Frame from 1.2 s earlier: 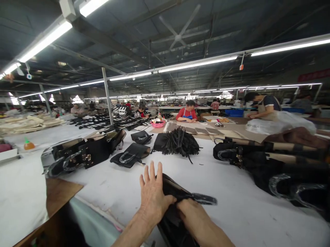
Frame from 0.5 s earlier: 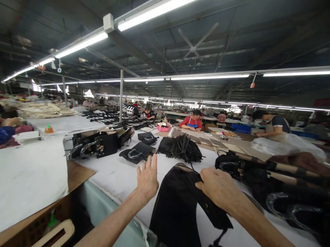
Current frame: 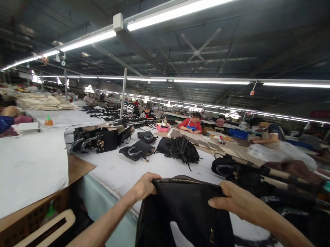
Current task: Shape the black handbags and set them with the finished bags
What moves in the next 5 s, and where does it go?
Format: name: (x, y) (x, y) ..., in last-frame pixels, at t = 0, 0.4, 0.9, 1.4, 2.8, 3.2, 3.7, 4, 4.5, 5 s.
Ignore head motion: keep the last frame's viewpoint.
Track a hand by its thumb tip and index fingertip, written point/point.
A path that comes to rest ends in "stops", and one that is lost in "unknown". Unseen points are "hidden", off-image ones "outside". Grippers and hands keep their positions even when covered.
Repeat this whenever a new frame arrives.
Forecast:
black handbag with plastic-wrapped handles: (183, 209) (175, 213) (181, 215) (183, 217) (173, 214) (172, 214) (171, 211) (172, 208) (173, 207) (175, 207)
left hand: (158, 195)/(164, 183) (153, 199)/(159, 193) (167, 197)/(180, 189) (173, 208)/(180, 192) (172, 197)/(175, 193) (170, 192)/(174, 190) (171, 185)/(173, 188) stops
right hand: (212, 197)/(225, 200) (201, 209)/(210, 215) (205, 214)/(210, 220) (208, 213)/(203, 209) (179, 186)/(176, 190) (179, 189)/(175, 194) (179, 188)/(178, 192) (177, 182)/(179, 189) (176, 183)/(181, 186) (197, 197)/(191, 187)

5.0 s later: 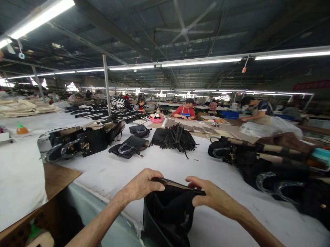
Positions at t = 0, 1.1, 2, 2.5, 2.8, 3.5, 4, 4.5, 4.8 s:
black handbag with plastic-wrapped handles: (169, 214) (161, 215) (160, 216) (159, 219) (162, 217) (167, 214) (169, 214) (170, 213) (173, 212)
left hand: (163, 188)/(165, 188) (156, 182)/(163, 180) (158, 186)/(162, 182) (156, 182)/(162, 181) (155, 183)/(162, 181) (163, 183)/(164, 186) (164, 181)/(164, 178) (163, 185)/(166, 177) (160, 218)/(161, 168)
right hand: (194, 196)/(187, 184) (166, 179)/(163, 183) (165, 178)/(164, 184) (164, 182)/(162, 187) (168, 186)/(163, 185) (193, 181)/(187, 179) (190, 183)/(184, 182) (192, 183)/(187, 187) (193, 198)/(186, 182)

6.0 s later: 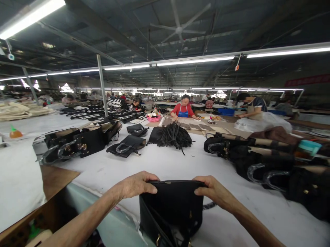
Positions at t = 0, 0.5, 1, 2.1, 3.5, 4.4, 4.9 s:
black handbag with plastic-wrapped handles: (171, 211) (173, 211) (172, 212) (166, 216) (160, 216) (156, 218) (155, 219)
left hand: (155, 192)/(162, 191) (158, 190)/(162, 191) (159, 191)/(162, 193) (156, 192)/(161, 195) (153, 189)/(157, 192) (157, 188)/(154, 193) (153, 187)/(155, 193)
right hand: (198, 192)/(193, 192) (197, 192)/(195, 193) (185, 184)/(191, 193) (169, 184)/(174, 195) (169, 183)/(169, 188) (165, 182)/(165, 188) (166, 184)/(162, 189)

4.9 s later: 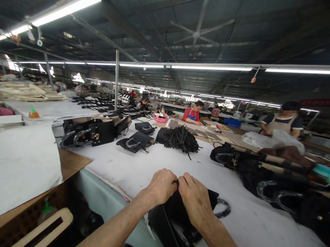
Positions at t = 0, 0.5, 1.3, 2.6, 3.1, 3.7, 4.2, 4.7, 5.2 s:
black handbag with plastic-wrapped handles: (174, 215) (178, 220) (176, 214) (183, 214) (183, 215) (187, 215) (188, 213) (188, 216) (212, 214)
left hand: (173, 185)/(173, 192) (174, 181)/(173, 188) (169, 180)/(168, 188) (177, 185)/(177, 188) (181, 186)/(176, 183) (178, 184)/(175, 192) (179, 184)/(181, 188) (177, 191)/(166, 168) (186, 218)/(174, 184)
right hand: (184, 184)/(180, 189) (181, 181)/(180, 187) (212, 175)/(210, 178) outside outside (216, 209)/(212, 194) (208, 194)/(210, 203) (185, 181)/(186, 186) (209, 176)/(210, 179)

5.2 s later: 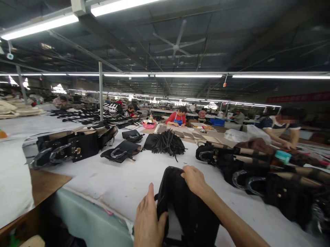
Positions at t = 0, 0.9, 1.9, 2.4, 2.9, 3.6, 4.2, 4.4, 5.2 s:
black handbag with plastic-wrapped handles: (186, 207) (172, 205) (166, 201) (164, 200) (164, 200) (166, 200) (164, 200) (164, 201) (160, 201)
left hand: (162, 216)/(152, 186) (147, 196)/(145, 200) (144, 193)/(147, 197) (142, 190)/(144, 194) (142, 187)/(145, 196) (151, 178)/(151, 181) (141, 170)/(142, 179) (139, 181)/(137, 191) (139, 189)/(138, 200)
right hand: (185, 173)/(186, 176) (173, 176)/(171, 170) (161, 173)/(165, 177) (161, 173)/(165, 177) (158, 171)/(160, 174) (158, 172)/(162, 177) (155, 173)/(161, 180) (155, 173)/(161, 181) (146, 181)/(151, 186)

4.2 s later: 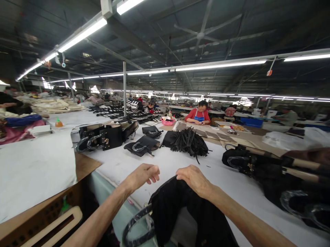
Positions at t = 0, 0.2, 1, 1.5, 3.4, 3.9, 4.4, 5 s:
black handbag with plastic-wrapped handles: (188, 209) (187, 209) (183, 208) (191, 213) (176, 196) (174, 201) stops
left hand: (161, 169)/(162, 179) (160, 181)/(158, 191) (159, 189)/(158, 200) (169, 185)/(164, 194) (159, 180)/(162, 171) (154, 178)/(159, 169) (154, 176)/(162, 174) (167, 182)/(170, 168)
right hand: (177, 175)/(183, 184) (177, 175)/(183, 184) (167, 181)/(172, 189) (184, 180)/(187, 183) unknown

